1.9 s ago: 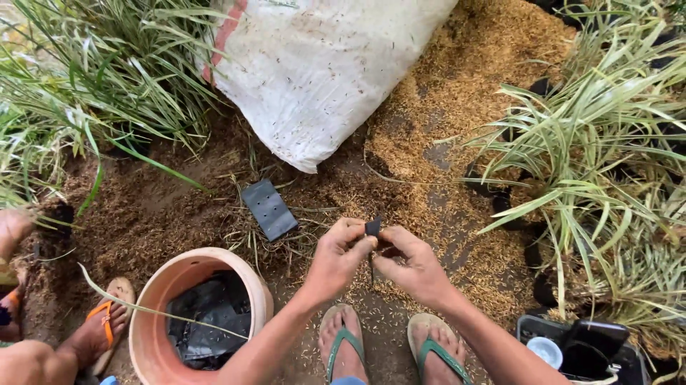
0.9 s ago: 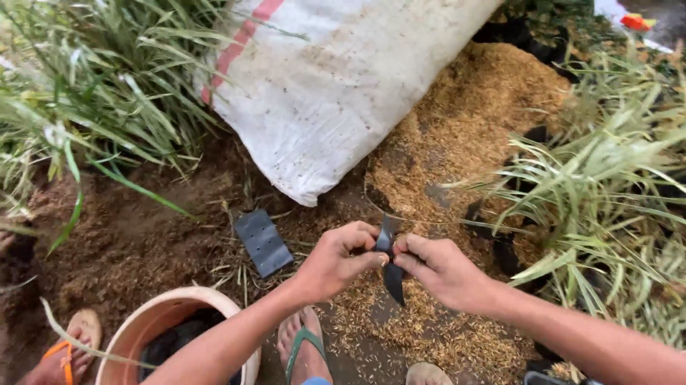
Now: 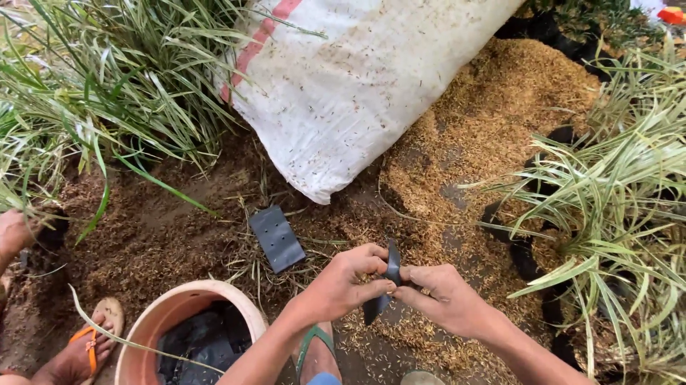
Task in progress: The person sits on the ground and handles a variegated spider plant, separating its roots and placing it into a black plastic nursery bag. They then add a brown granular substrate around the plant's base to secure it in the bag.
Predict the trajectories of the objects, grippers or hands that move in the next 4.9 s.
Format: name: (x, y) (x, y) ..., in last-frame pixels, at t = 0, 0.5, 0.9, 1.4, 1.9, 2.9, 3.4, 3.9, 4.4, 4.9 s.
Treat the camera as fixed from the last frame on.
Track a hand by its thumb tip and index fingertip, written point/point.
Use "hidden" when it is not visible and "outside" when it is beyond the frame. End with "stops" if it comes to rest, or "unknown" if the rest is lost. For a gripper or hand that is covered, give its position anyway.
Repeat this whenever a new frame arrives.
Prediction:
black plastic nursery bag: (388, 276) (399, 262) (404, 283) (396, 282) (396, 273) (384, 281) (399, 299) (390, 297) (368, 307) (373, 318)
left hand: (389, 288)/(391, 284) (385, 280)/(387, 279) (393, 277)/(393, 280) (383, 281)/(382, 282) (370, 277)/(375, 269) (378, 290)/(370, 290) (387, 316)/(388, 308) (373, 306)/(371, 297) (349, 300)/(347, 287) (352, 302)/(348, 303)
right hand: (398, 292)/(389, 294) (412, 266)/(400, 264) (410, 282)/(404, 281) (407, 278)/(403, 283) (417, 278)/(414, 265) (399, 284)/(396, 273) (405, 307)/(408, 314) (403, 316)/(395, 308) (414, 249)/(437, 222) (370, 257)/(384, 221)

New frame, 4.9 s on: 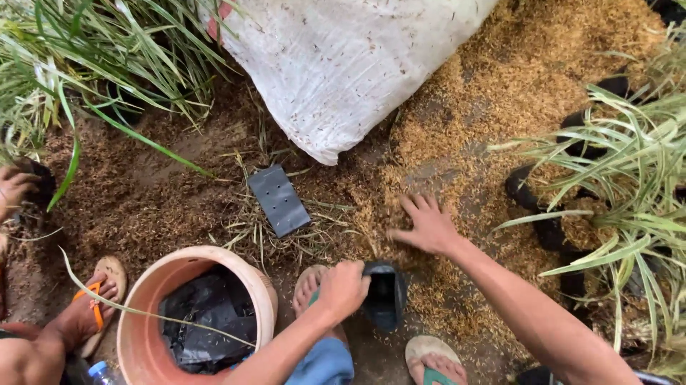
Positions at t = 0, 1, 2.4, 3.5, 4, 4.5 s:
black plastic nursery bag: (384, 295) (410, 296) (422, 291) (401, 293) (401, 291) (415, 295)
left hand: (362, 278)/(357, 279) (390, 276)/(386, 267) (396, 286)/(392, 278) (396, 279)/(389, 267) (386, 284)/(383, 279) (384, 272)/(377, 281)
right hand: (384, 233)/(400, 193) (422, 302)/(405, 273) (423, 326)/(418, 312) (466, 288)/(463, 278) (417, 302)/(414, 302) (443, 264)/(439, 264)

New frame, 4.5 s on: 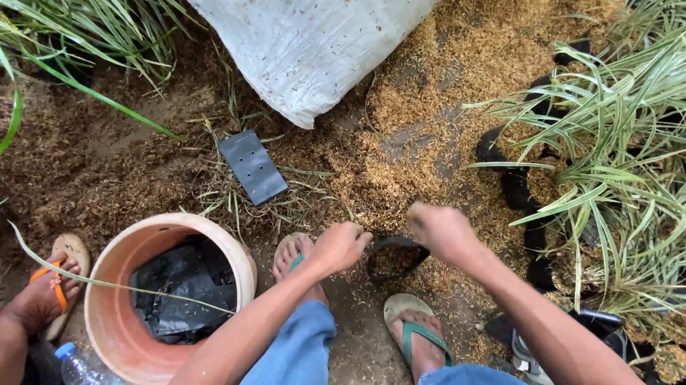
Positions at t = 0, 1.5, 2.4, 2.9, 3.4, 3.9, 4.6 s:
black plastic nursery bag: (394, 259) (390, 246) (393, 249) (409, 245) stops
variegated spider plant: hidden hidden hidden (614, 245) (624, 221) (623, 223) outside
left hand: (364, 237)/(358, 247) (381, 230)/(377, 232) (388, 236)/(381, 235) (382, 233)/(385, 223) (382, 240)/(383, 228) stops
right hand: (420, 229)/(417, 229) (409, 257)/(401, 249) (408, 238)/(405, 240) (567, 246)/(559, 258) (603, 219)/(606, 219) (618, 235)/(620, 239) outside

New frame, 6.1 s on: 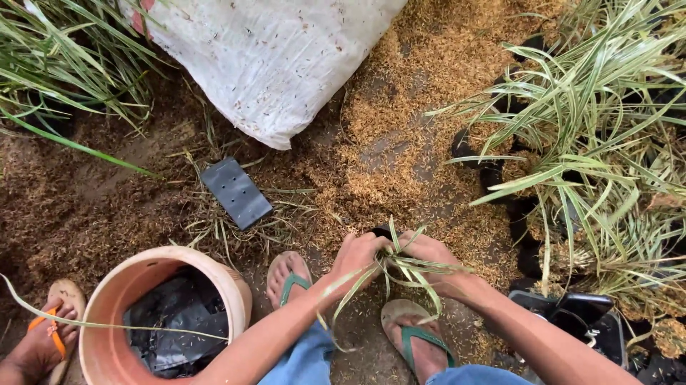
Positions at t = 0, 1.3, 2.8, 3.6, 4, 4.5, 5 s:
black plastic nursery bag: (386, 244) (401, 257) (399, 244) (398, 244) (391, 243) (386, 243) (398, 234)
variegated spider plant: (390, 260) (390, 292) (391, 259) (392, 259) (393, 259) (396, 262) (401, 255)
left hand: (383, 257)/(393, 243) (392, 280)/(391, 279) (388, 250)/(393, 248) (391, 255)/(386, 251) (392, 255)/(387, 257) (391, 252)/(392, 252) (387, 237)/(394, 235)
right hand: (395, 266)/(388, 245) (417, 229)/(400, 212) (436, 265)/(414, 221) (426, 258)/(423, 243) (412, 253)/(396, 245) (394, 229)/(392, 223) (411, 228)/(408, 224)

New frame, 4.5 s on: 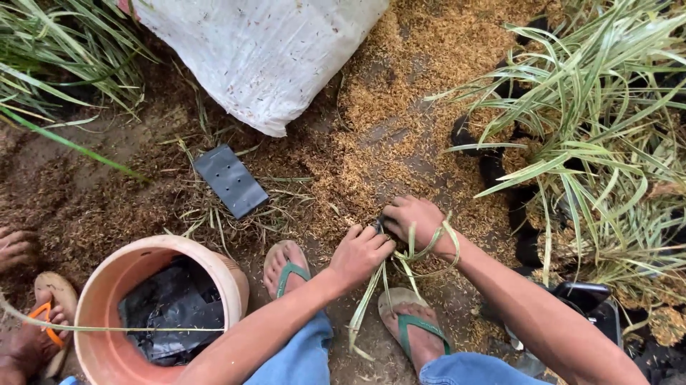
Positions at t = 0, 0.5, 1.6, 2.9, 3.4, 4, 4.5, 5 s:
black plastic nursery bag: (385, 235) (397, 226) (415, 205) (407, 218) (407, 211) (395, 225) (404, 214) (401, 220)
variegated spider plant: (394, 255) (400, 247) (407, 186) (407, 201) (419, 190) (413, 205) (425, 220) (402, 203)
left hand: (389, 245)/(390, 244) (385, 229)/(393, 227) (408, 187)/(395, 190) (404, 211)/(404, 203) (405, 200)/(402, 188) (399, 215)/(402, 203) (401, 220)/(404, 218) (389, 204)/(396, 205)
right hand: (392, 221)/(391, 215) (410, 220)/(407, 216) (361, 251)/(354, 232) (424, 217)/(412, 209) (389, 267)/(381, 254) (392, 260)/(381, 245) (416, 201)/(402, 183) (408, 197)/(400, 196)

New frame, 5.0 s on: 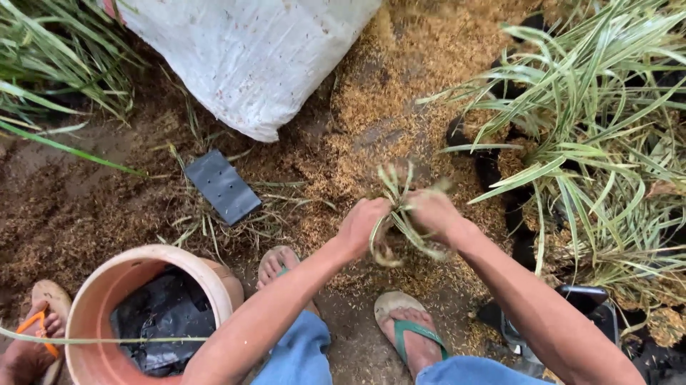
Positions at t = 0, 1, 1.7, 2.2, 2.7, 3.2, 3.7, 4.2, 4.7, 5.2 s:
black plastic nursery bag: (398, 225) (408, 218) (408, 212) (402, 210) (397, 212) (397, 212) (410, 221) (404, 220) (406, 227) (406, 220)
variegated spider plant: (398, 207) (410, 187) (411, 201) (412, 207) (411, 204) (411, 204) (414, 210) (390, 194) (407, 213) (402, 210)
left hand: (385, 208)/(392, 209) (409, 215)/(392, 214) (388, 230)/(391, 221) (384, 216)/(375, 199) (269, 193)/(265, 182) (323, 181)/(328, 168) (408, 217)/(405, 215) (397, 211)/(390, 201) (407, 239)/(397, 211) (405, 232)/(394, 217)
right hand: (404, 202)/(396, 200) (407, 235)/(400, 223) (415, 212)/(417, 211) (407, 282)/(412, 266) (333, 228)/(346, 184) (362, 267)/(356, 257) (419, 262)/(420, 248) (424, 227)/(421, 199) (422, 229)/(423, 216) (428, 220)/(423, 211)

